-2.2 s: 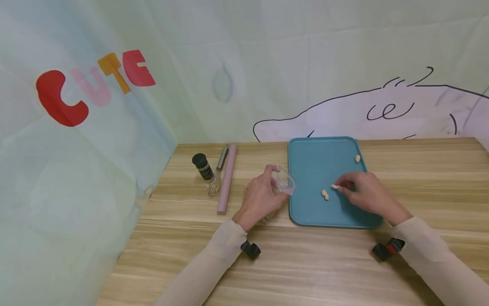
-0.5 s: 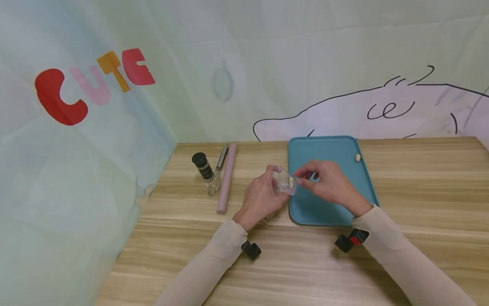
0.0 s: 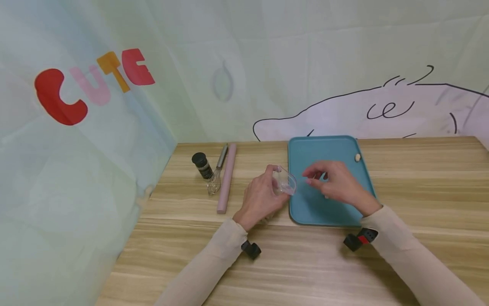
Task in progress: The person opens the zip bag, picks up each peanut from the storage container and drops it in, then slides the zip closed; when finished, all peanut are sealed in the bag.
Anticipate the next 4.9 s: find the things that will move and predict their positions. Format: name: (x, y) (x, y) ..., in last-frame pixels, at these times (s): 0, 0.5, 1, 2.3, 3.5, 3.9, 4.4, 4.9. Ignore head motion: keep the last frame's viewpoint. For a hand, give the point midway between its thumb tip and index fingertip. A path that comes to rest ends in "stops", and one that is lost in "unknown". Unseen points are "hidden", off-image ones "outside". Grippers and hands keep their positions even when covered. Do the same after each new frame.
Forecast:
peanut in shell: (326, 196) (326, 196) (324, 193) (303, 179) hidden hidden hidden hidden
right hand: (295, 179) (311, 189) (312, 191) (295, 176) (293, 176) (322, 164) (345, 155) (347, 155)

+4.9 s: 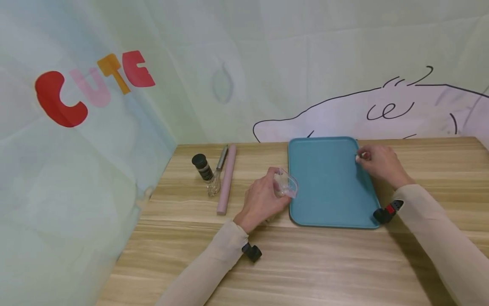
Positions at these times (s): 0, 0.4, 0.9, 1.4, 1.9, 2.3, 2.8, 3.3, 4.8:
peanut in shell: (358, 158) (358, 158) (354, 160) (344, 157) (321, 166) (306, 174) (295, 181) hidden hidden
right hand: (347, 156) (346, 157) (344, 157) (334, 157) (312, 165) (297, 173) (288, 180) (287, 180) (291, 178)

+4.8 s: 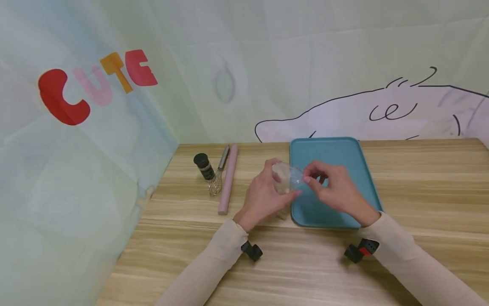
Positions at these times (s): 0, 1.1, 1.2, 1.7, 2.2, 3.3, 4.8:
left hand: (280, 175) (277, 168) (276, 168) (278, 171) (281, 173) (272, 169) (261, 163)
right hand: (294, 178) (292, 161) (290, 162) (285, 171) (285, 174) (298, 166) (301, 164)

